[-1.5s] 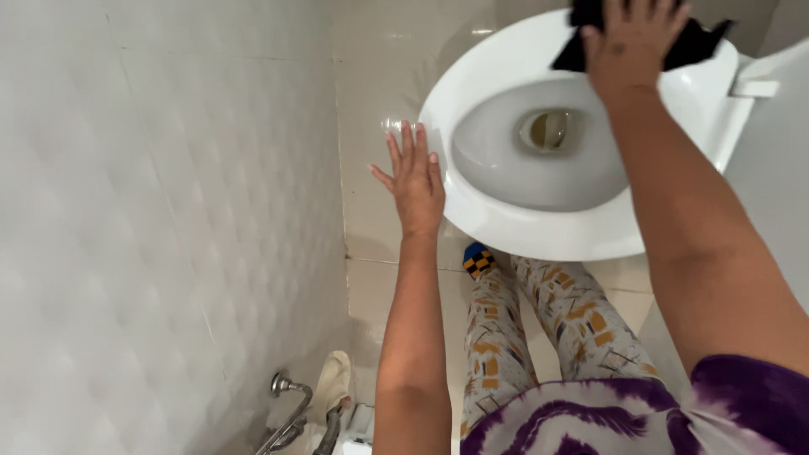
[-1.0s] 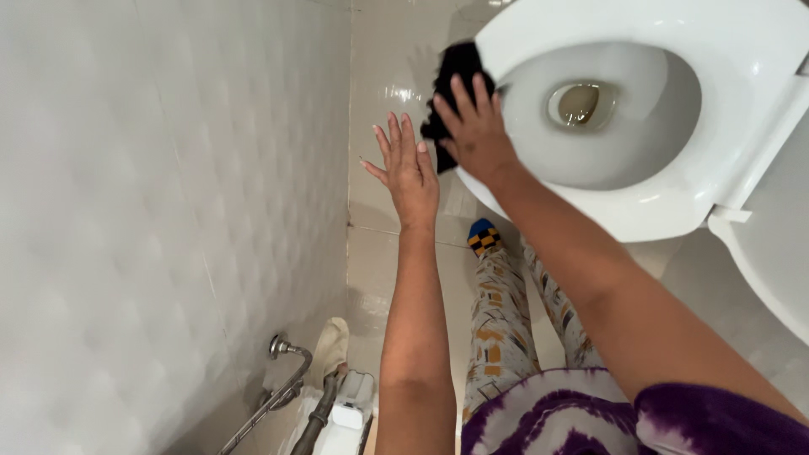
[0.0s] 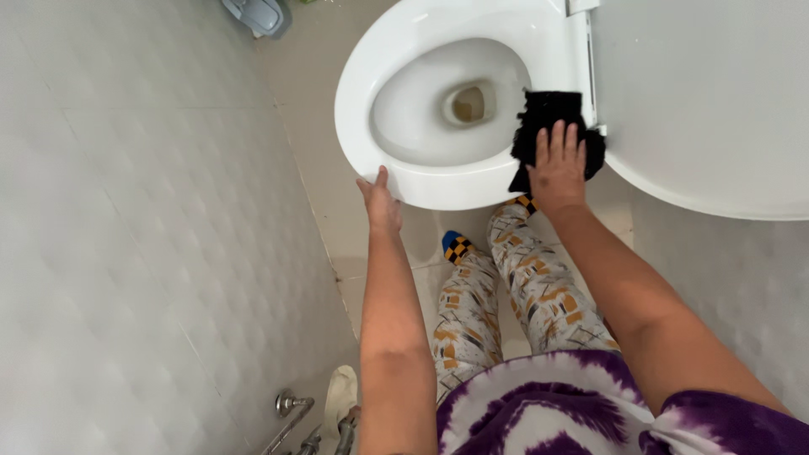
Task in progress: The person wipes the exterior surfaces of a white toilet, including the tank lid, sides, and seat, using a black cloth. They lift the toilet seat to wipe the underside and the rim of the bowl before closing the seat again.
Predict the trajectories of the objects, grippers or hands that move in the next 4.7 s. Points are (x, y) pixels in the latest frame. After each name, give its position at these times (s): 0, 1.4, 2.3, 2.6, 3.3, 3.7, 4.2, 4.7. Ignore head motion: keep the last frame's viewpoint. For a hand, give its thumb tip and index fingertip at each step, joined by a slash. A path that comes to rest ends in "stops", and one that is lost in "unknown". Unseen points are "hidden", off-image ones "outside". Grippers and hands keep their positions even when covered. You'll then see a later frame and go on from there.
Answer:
black cloth: (554, 139) outside outside outside outside outside outside outside
white toilet seat: (458, 101) (592, 57) (740, 14) (739, 41) stops
left hand: (382, 168)/(359, 178) (611, 101)/(598, 101) outside (625, 119)/(604, 100) (491, 75)/(483, 63) (479, 79)/(473, 67) (480, 99)/(471, 82) (526, 132)/(516, 104)
right hand: (528, 164)/(544, 126) outside unknown

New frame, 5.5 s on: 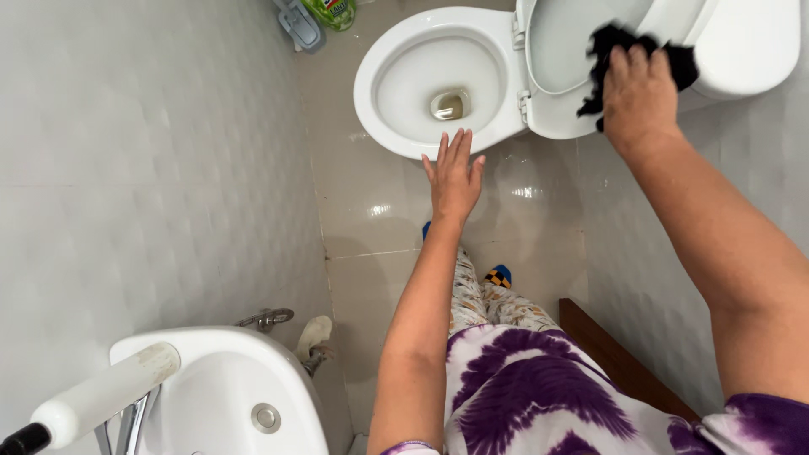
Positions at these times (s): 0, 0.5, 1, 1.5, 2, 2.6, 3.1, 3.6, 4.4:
black cloth: (632, 70) (574, 121) (542, 91) (523, 93) (496, 144) (395, 136) (388, 69) (439, 79) (522, 95)
left hand: (481, 159)/(468, 131) (465, 160)/(455, 137) (450, 137)/(442, 118) (447, 131)/(438, 113) (400, 164)/(389, 148) (360, 152)/(350, 137) (348, 127)/(334, 110) (382, 105)/(372, 85) (398, 135)/(391, 114)
right hand: (612, 96)/(614, 63) (563, 148)/(564, 132) (535, 124)/(537, 108) (518, 111)/(517, 93) (484, 165)/(483, 137) (399, 157)/(380, 143) (380, 83)/(370, 65) unknown

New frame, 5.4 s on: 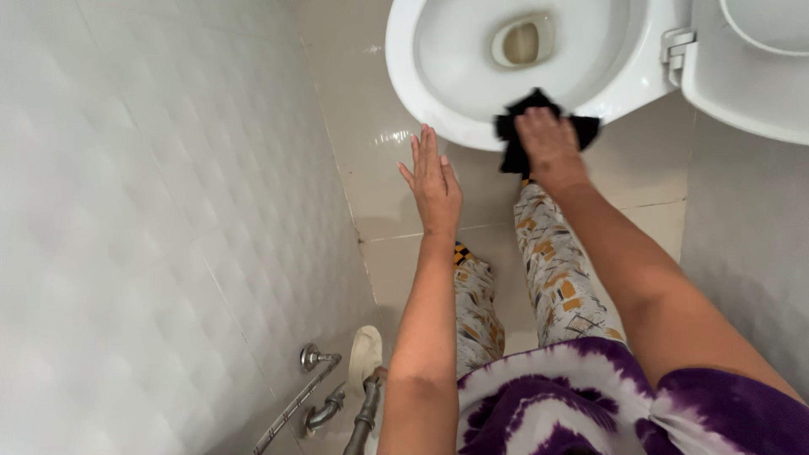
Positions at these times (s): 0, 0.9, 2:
black cloth: (544, 129) (623, 131) outside
white toilet seat: (756, 57) (756, 57) outside
left hand: (442, 161)/(431, 129) (457, 163)/(447, 127) outside
right hand: (550, 148)/(524, 115) (643, 136)/(637, 122) outside

